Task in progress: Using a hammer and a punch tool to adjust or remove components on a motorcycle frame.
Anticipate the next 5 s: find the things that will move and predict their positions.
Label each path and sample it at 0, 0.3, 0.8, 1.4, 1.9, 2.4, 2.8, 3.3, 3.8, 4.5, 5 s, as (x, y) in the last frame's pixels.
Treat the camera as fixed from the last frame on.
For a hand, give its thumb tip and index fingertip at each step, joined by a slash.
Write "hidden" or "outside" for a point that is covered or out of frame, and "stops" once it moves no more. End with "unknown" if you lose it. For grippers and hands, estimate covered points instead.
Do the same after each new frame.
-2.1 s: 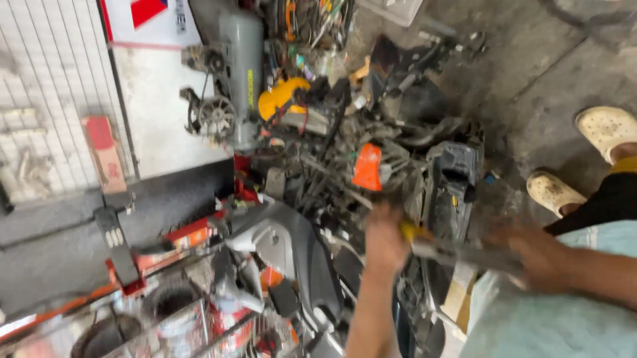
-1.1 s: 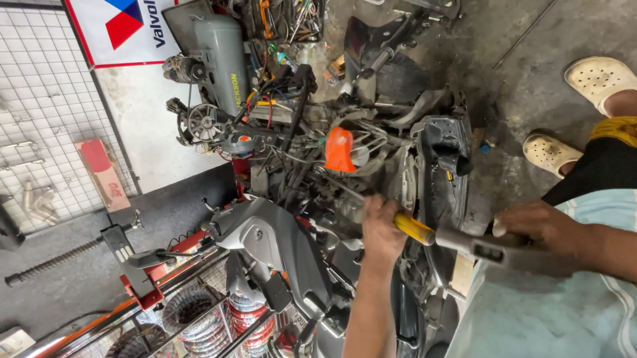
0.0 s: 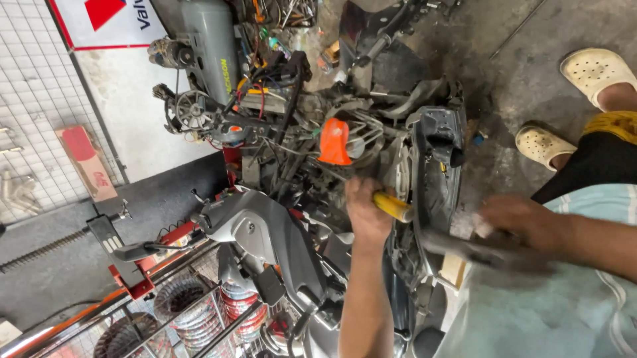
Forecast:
steel claw hammer: (488, 256) (475, 244) (483, 229) (481, 234) (512, 267) (485, 253) (493, 234) (490, 233) (488, 297) (455, 237) (489, 247)
yellow-handled screwdriver punch: (370, 194) (371, 201) (377, 200) (377, 203) (374, 196) (367, 191) (383, 210) (381, 201) (374, 195) (369, 191) (379, 204)
left hand: (387, 186)/(381, 194) (386, 191)/(381, 202) (392, 188)/(389, 202) (398, 194)/(390, 205) (390, 188)/(384, 197) (377, 181)/(372, 194) (395, 194)/(398, 210) (391, 194)/(386, 206) (376, 191)/(372, 197) (382, 187)/(378, 190) (394, 197)/(388, 206)
right hand: (486, 247)/(481, 238) (484, 257)/(479, 244) (493, 252)/(482, 237) (490, 251)/(486, 244) (500, 251)/(491, 244) (483, 245)/(477, 233) (499, 243)/(512, 239) (513, 260)/(498, 241) (519, 278)/(492, 270) (473, 262)/(464, 235) (495, 251)/(473, 229)

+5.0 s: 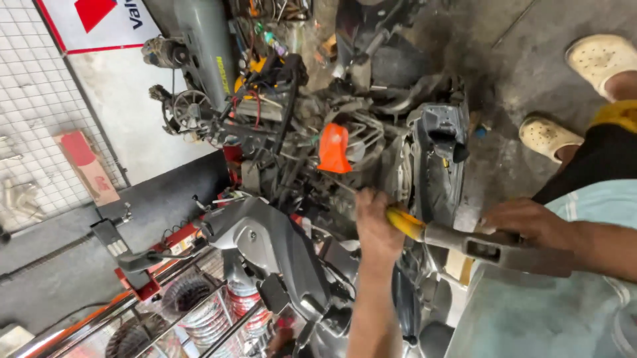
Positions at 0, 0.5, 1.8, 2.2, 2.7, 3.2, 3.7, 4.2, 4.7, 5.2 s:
steel claw hammer: (496, 252) (523, 283) (494, 247) (491, 256) (506, 283) (502, 280) (520, 275) (520, 267) (486, 265) (514, 250)
yellow-handled screwdriver punch: (381, 208) (386, 210) (386, 213) (380, 216) (385, 210) (375, 206) (392, 216) (374, 205) (365, 199) (378, 210)
left hand: (396, 200)/(391, 211) (401, 204)/(395, 217) (405, 209)/(396, 216) (400, 208)/(393, 220) (408, 201)/(398, 208) (400, 203)/(390, 211) (427, 209)/(404, 221) (393, 191)/(385, 206) (379, 187)/(375, 199) (400, 192)/(388, 207)
right hand: (502, 255)/(479, 232) (502, 266)/(504, 260) (508, 273)/(519, 258) (506, 276)/(509, 266) (505, 257)/(495, 252) (465, 237)/(473, 221) (521, 277)/(509, 252) (517, 270)/(513, 258) (478, 254)/(495, 255) (509, 255)/(497, 241)

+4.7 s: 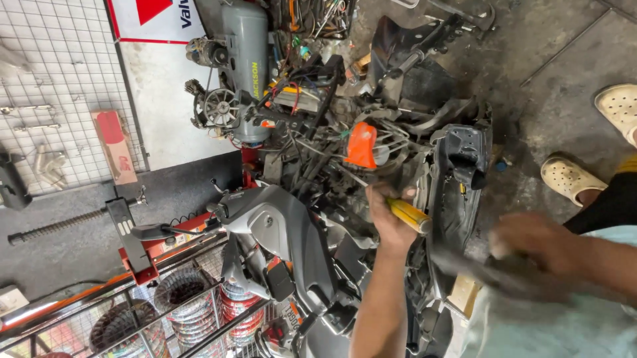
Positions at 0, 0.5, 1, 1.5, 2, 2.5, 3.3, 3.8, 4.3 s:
steel claw hammer: (501, 278) (531, 267) (531, 272) (542, 338) (550, 344) (546, 318) (486, 270) (514, 264) (518, 268)
yellow-handled screwdriver punch: (386, 201) (398, 213) (403, 215) (405, 223) (401, 220) (400, 224) (393, 214) (404, 218) (412, 220)
left hand: (401, 192)/(397, 201) (421, 199)/(408, 212) (426, 212)/(413, 219) (433, 215)/(414, 225) (426, 208)/(412, 219) (425, 212)/(412, 223) (419, 204)/(407, 215) (417, 213)/(417, 225) (426, 217)/(422, 224)
right hand: (494, 265)/(511, 270) (526, 269)/(514, 258) (534, 284)/(514, 249) (528, 314)/(531, 306) (532, 322)/(536, 313) (523, 296)/(536, 300) (482, 266)/(505, 265) (516, 291)/(512, 271) (524, 287)/(522, 275)

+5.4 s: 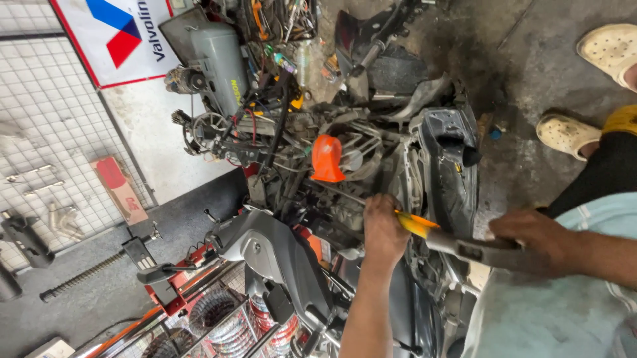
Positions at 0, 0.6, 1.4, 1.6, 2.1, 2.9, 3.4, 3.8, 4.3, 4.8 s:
steel claw hammer: (487, 255) (511, 265) (513, 277) (531, 303) (518, 304) (456, 244) (518, 254) (512, 257) (494, 262) (492, 260)
yellow-handled screwdriver punch: (390, 213) (389, 214) (384, 217) (391, 221) (379, 209) (365, 205) (384, 213) (383, 209) (377, 206) (384, 209)
left hand: (393, 216)/(398, 215) (394, 219)/(399, 217) (388, 216)/(391, 223) (403, 215)/(398, 228) (393, 204)/(387, 210) (378, 206)/(375, 207) (392, 211)/(391, 216) (386, 212)/(389, 212) (377, 207)/(383, 208) (388, 211)/(393, 211)
right hand: (496, 266)/(502, 255) (515, 272)/(515, 266) (515, 282)/(530, 270) (511, 274)/(515, 272) (524, 287)/(487, 262) (479, 244)/(487, 241) (532, 267)/(555, 261) (536, 274)/(554, 258) (494, 262)/(495, 253) (512, 267)/(531, 258)

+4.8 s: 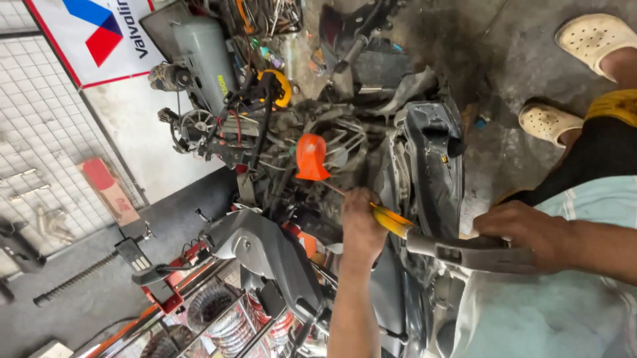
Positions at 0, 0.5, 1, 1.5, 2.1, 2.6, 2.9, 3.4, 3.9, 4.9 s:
steel claw hammer: (469, 254) (470, 263) (465, 259) (427, 235) (479, 272) (483, 286) (432, 257) (473, 263) (431, 259) (460, 264)
yellow-handled screwdriver punch: (367, 208) (358, 207) (363, 208) (346, 204) (359, 214) (357, 215) (354, 212) (353, 216) (349, 207) (350, 216)
left hand: (373, 209)/(377, 209) (360, 213)/(367, 208) (364, 215)/(370, 210) (350, 207)/(352, 204) (370, 208)/(366, 212) (369, 215)/(365, 216) (366, 210)/(363, 211) (365, 210)/(362, 215) (358, 209)/(357, 208) (360, 214)/(357, 205)
right hand: (484, 260)/(503, 251) (472, 245)/(470, 250) (484, 270)/(489, 261) (444, 240)/(449, 233) (486, 276)/(512, 258) (488, 278)/(496, 267) (448, 259)/(463, 250) (486, 269)/(510, 251) (454, 268)/(462, 250) (516, 281)/(465, 238)

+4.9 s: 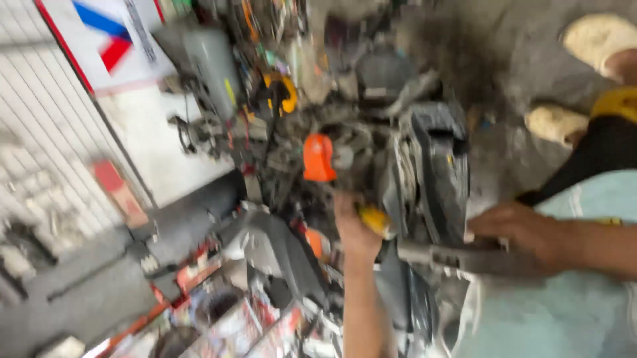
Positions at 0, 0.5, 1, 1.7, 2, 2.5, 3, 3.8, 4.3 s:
steel claw hammer: (465, 258) (477, 244) (464, 245) (474, 247) (501, 302) (440, 239) (475, 235) (462, 239) (512, 313)
yellow-handled screwdriver punch: (356, 211) (358, 204) (361, 213) (362, 209) (355, 207) (358, 206) (367, 212) (365, 218) (372, 220)
left hand: (366, 210)/(363, 201) (363, 209)/(366, 202) (365, 211)/(365, 206) (366, 208)/(370, 212) (363, 204)/(364, 206) (362, 205)/(362, 199) (370, 213)/(374, 214) (371, 215)/(374, 216) (370, 218)/(381, 218)
right hand: (520, 272)/(469, 232) (486, 257)/(492, 258) (511, 268)/(472, 234) (484, 268)/(498, 256) (488, 288)/(500, 283) (475, 239)/(471, 240) (487, 259)/(500, 247) (475, 249)/(482, 240) (515, 296)/(489, 274)

